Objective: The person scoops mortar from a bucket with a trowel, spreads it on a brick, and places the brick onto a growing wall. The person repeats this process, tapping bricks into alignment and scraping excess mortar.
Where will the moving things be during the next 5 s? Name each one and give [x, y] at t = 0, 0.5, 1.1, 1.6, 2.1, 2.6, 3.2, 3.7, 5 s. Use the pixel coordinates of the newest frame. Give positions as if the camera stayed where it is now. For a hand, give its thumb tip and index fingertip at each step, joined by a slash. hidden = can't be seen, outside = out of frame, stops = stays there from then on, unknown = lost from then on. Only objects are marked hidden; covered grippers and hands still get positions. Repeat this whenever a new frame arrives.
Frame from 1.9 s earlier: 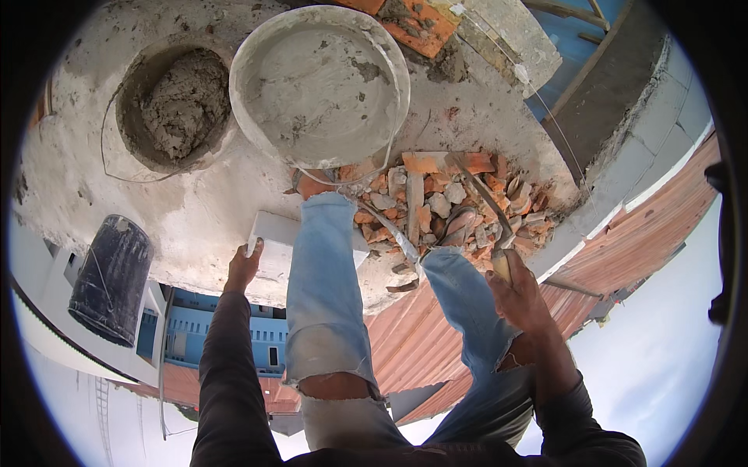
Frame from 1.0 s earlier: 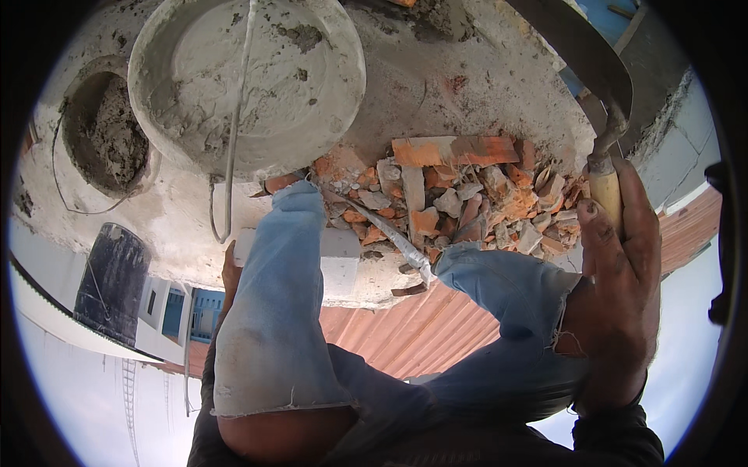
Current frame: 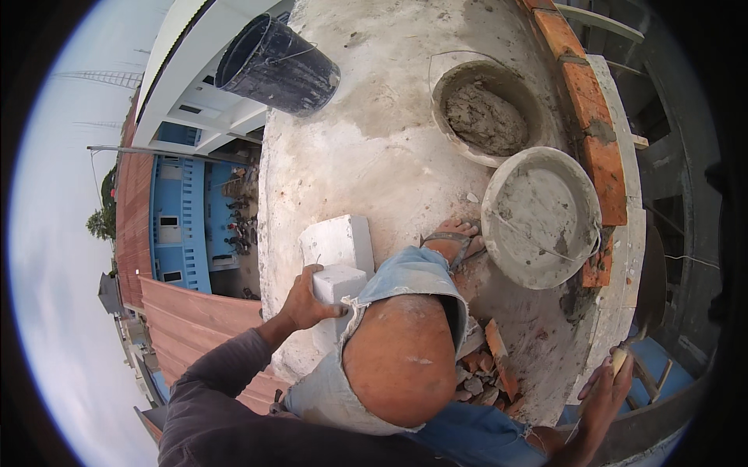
steel trowel with wooden handle: [646, 304] [644, 322] [642, 325] [637, 334] [654, 359] hidden hidden outside [541, 369]
pale bucket of light grey mortar: [541, 217] [541, 217] [541, 217] [541, 217] [541, 217] [541, 217] [541, 217] [545, 222] [522, 287]
white lightweight block: [339, 288] [323, 247] [331, 262] hidden hidden hidden hidden hidden hidden
left hand: [338, 305]/[319, 267] [329, 230]/[299, 211] [349, 241]/[345, 246] [363, 274]/[359, 267] [374, 280]/[371, 274] [392, 249]/[393, 247] [576, 226]/[566, 209] [563, 270]/[562, 241] [509, 261]/[520, 254]
right hand: [611, 362]/[611, 352] [605, 383]/[604, 375] [599, 386]/[598, 383] [588, 397]/[597, 387] [582, 435]/[609, 412] outside unknown

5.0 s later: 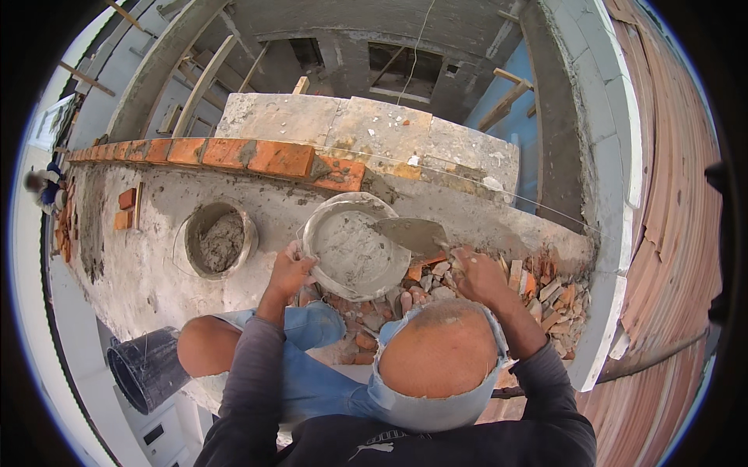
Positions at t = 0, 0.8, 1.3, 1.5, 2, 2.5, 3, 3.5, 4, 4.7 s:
steel trowel with wooden handle: [418, 236] [434, 207] [469, 223] [408, 212] [492, 247] [436, 243] [389, 267] [544, 246] stops
pale bucket of light grey mortar: [354, 245] [330, 255] [328, 254] [323, 253] [316, 253] [353, 246] [368, 242] [315, 252] [302, 257] [298, 263]
left hand: [313, 260]/[314, 248] [284, 265]/[287, 256] [284, 266]/[286, 256] [282, 265]/[284, 257] [277, 266]/[277, 255] [306, 255]/[308, 246] [329, 249]/[329, 244] [276, 254]/[275, 248] [269, 257]/[267, 250] [268, 256]/[267, 250]
right hand: [462, 275]/[463, 255] [456, 247]/[458, 232] [465, 249]/[461, 253] [408, 234]/[406, 238] [505, 265]/[508, 268] [464, 275]/[468, 269] [426, 288]/[423, 277] [547, 266]/[555, 259] [549, 268]/[549, 275] [543, 253]/[535, 258]

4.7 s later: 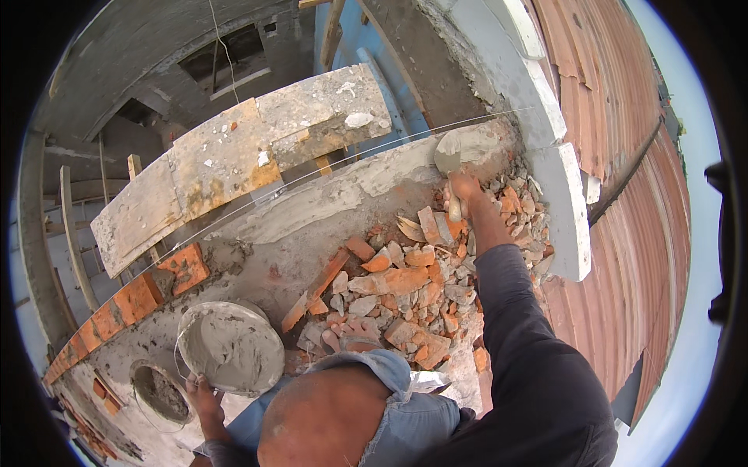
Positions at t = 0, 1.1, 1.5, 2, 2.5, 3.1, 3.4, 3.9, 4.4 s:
steel trowel with wooden handle: [448, 161] [345, 203] [479, 155] [456, 153] [323, 227] [336, 249] hidden hidden hidden
pale bucket of light grey mortar: [231, 348] [230, 332] [226, 343] [226, 346] [232, 321] [197, 401] [167, 465] [222, 445] [229, 452]
left hand: [201, 377]/[198, 369] [201, 369]/[197, 361] [199, 374]/[195, 366] [199, 375]/[196, 368] [195, 367]/[193, 363] [146, 456]/[165, 454] unknown
right hand: [452, 173]/[447, 184] [359, 228]/[364, 226] [478, 180]/[483, 181] [456, 165]/[450, 169] [325, 247]/[323, 254] [377, 287]/[383, 283] [379, 285]/[384, 284] [375, 283]/[381, 279] [346, 268]/[354, 257]

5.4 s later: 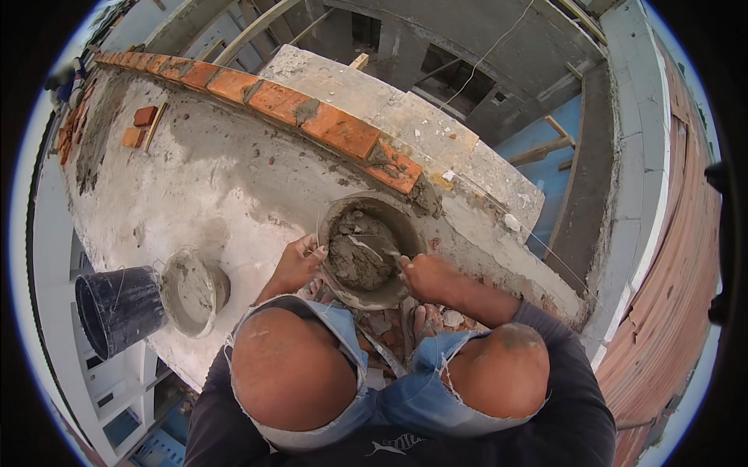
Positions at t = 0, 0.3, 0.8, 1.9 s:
steel trowel with wooden handle: [376, 246] [402, 265] [405, 270] [403, 254]
bucket of dark thick mortar: [368, 250] [389, 248] [391, 255] [393, 249]
left hand: [325, 251]/[331, 244] [352, 251]/[357, 235] [354, 261]/[356, 240] [353, 246]/[355, 227]
right hand: [410, 268]/[412, 263] [430, 285]/[431, 272] [418, 304]/[419, 295] [430, 291]/[434, 276]

